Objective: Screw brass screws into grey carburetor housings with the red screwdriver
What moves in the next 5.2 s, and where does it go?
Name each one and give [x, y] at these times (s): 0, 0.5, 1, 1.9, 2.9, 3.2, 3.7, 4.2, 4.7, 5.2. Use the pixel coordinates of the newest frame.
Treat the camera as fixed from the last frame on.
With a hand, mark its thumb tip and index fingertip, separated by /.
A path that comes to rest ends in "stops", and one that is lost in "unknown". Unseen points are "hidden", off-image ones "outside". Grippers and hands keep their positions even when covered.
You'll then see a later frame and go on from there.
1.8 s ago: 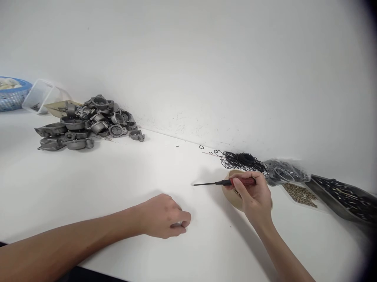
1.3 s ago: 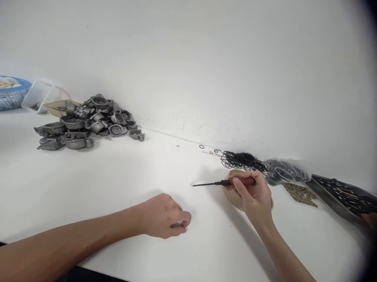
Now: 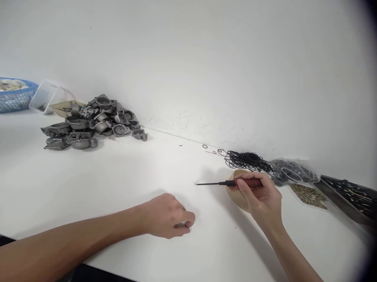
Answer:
red-handled screwdriver: [230, 183] [230, 185] [230, 187] [227, 189] [228, 190] [230, 194] [227, 195] stops
small brass screw: [196, 184] [192, 189] [192, 193] [192, 197] hidden hidden [187, 190] [186, 188] [185, 189] [185, 191]
left hand: [185, 226]/[186, 227] [185, 227]/[185, 228] [188, 212]/[197, 203] [187, 213]/[194, 205] [184, 206]/[194, 191] [184, 206]/[194, 193] [183, 206]/[193, 195] [183, 204]/[193, 192] [182, 203]/[192, 191] [189, 256]/[170, 249]
right hand: [238, 180]/[242, 179] [239, 181]/[243, 179] [241, 182]/[244, 180] [238, 184]/[241, 181] [234, 192]/[245, 195] [237, 192]/[244, 195] [234, 194]/[239, 197] [234, 194]/[236, 196] [234, 193]/[237, 195] [233, 192]/[235, 193]

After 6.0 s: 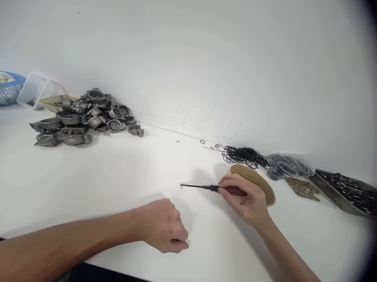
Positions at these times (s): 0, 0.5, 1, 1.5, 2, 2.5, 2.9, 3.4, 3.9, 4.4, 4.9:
red-handled screwdriver: [214, 188] [220, 186] [225, 184] [224, 187] [221, 187] [221, 189] [222, 191] [224, 193] [221, 193] stops
left hand: [182, 237]/[164, 235] [181, 236]/[165, 234] [181, 191]/[179, 185] [183, 186]/[184, 189] [184, 187]/[177, 196] [186, 192]/[175, 198] [189, 195]/[179, 195] [190, 195]/[173, 193] [190, 194]/[172, 193] [185, 184]/[170, 186] [185, 187]/[171, 187]
right hand: [221, 189]/[221, 189] [227, 187]/[228, 187] [233, 184]/[235, 184] [233, 185]/[234, 185] [234, 185]/[234, 185] [232, 186]/[230, 186] [231, 190]/[232, 189] [234, 192]/[233, 192] [231, 191]/[229, 193] stops

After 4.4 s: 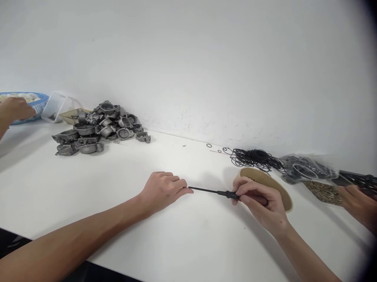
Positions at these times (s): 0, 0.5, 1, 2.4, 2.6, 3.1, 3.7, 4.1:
red-handled screwdriver: [230, 194] [229, 196] [219, 199] [227, 191] stops
left hand: [193, 188]/[178, 190] [193, 192]/[179, 192] [188, 187]/[173, 191] [184, 185]/[182, 188] stops
right hand: [241, 195]/[239, 196] [240, 196]/[238, 198] [228, 202]/[224, 204] [236, 193]/[236, 189] [237, 193]/[236, 192] [236, 194]/[233, 193] [238, 193]/[237, 194] [238, 192]/[237, 194]

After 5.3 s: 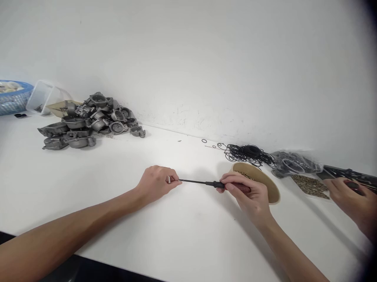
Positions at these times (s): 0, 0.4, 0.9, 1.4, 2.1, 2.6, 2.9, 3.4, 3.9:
red-handled screwdriver: [216, 184] [214, 185] [218, 187] [226, 187] [218, 187] [214, 188] [219, 185] [218, 187] [224, 183]
small brass screw: [179, 180] [179, 183] [181, 183] [185, 187] [180, 187] [179, 187] [179, 185] [178, 186] [178, 182]
left hand: [178, 181]/[175, 184] [176, 181]/[176, 187] [178, 180]/[177, 185] [182, 184]/[181, 189] [175, 182]/[176, 189] [175, 183]/[177, 188] [175, 183]/[174, 189] [177, 184]/[175, 191] [179, 180]/[167, 189]
right hand: [227, 184]/[224, 185] [225, 181]/[220, 180] [230, 184]/[226, 183] [237, 183]/[235, 183] [229, 184]/[227, 184] [225, 185]/[222, 185] [232, 183]/[228, 182] [230, 183]/[227, 184] [238, 181]/[235, 179]

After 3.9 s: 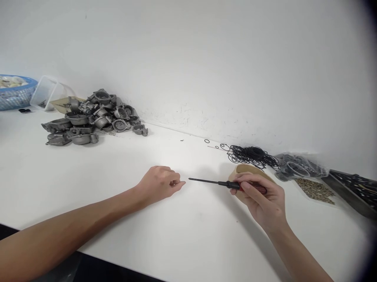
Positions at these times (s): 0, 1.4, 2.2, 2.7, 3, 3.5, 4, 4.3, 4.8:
red-handled screwdriver: [229, 184] [221, 178] [218, 182] [235, 189] [235, 192] [235, 205] [229, 205] stops
small brass screw: [181, 182] [180, 177] [182, 179] [187, 185] [189, 189] [190, 194] stops
left hand: [182, 179]/[169, 188] [175, 172]/[178, 176] [179, 177]/[180, 181] [184, 185]/[184, 187] [188, 189]/[185, 189] [185, 190]/[187, 196] stops
right hand: [243, 183]/[240, 180] [225, 181]/[228, 179] [222, 183]/[227, 176] [237, 180]/[245, 189] [242, 181]/[238, 191] [241, 196]/[235, 204] [234, 196]/[228, 205] stops

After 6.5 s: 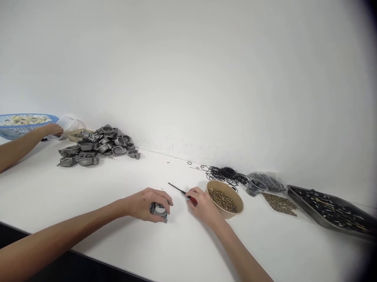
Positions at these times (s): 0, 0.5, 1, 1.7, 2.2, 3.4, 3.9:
red-handled screwdriver: [184, 193] [185, 193] [177, 188] stops
grey carburetor bowl cover: [134, 154] [136, 155] [178, 171] [176, 191] [160, 195] [161, 200] [161, 198]
left hand: [163, 224]/[169, 217] [140, 152]/[139, 149] [177, 172]/[175, 174] [157, 216]/[167, 194] [160, 218]/[164, 189] [159, 218]/[168, 188] [159, 214]/[167, 184]
right hand: [190, 200]/[184, 197] [189, 200]/[184, 197] [178, 202]/[189, 174] [182, 207]/[183, 181] [173, 211]/[171, 187] [226, 201]/[217, 199] [223, 197]/[219, 196]

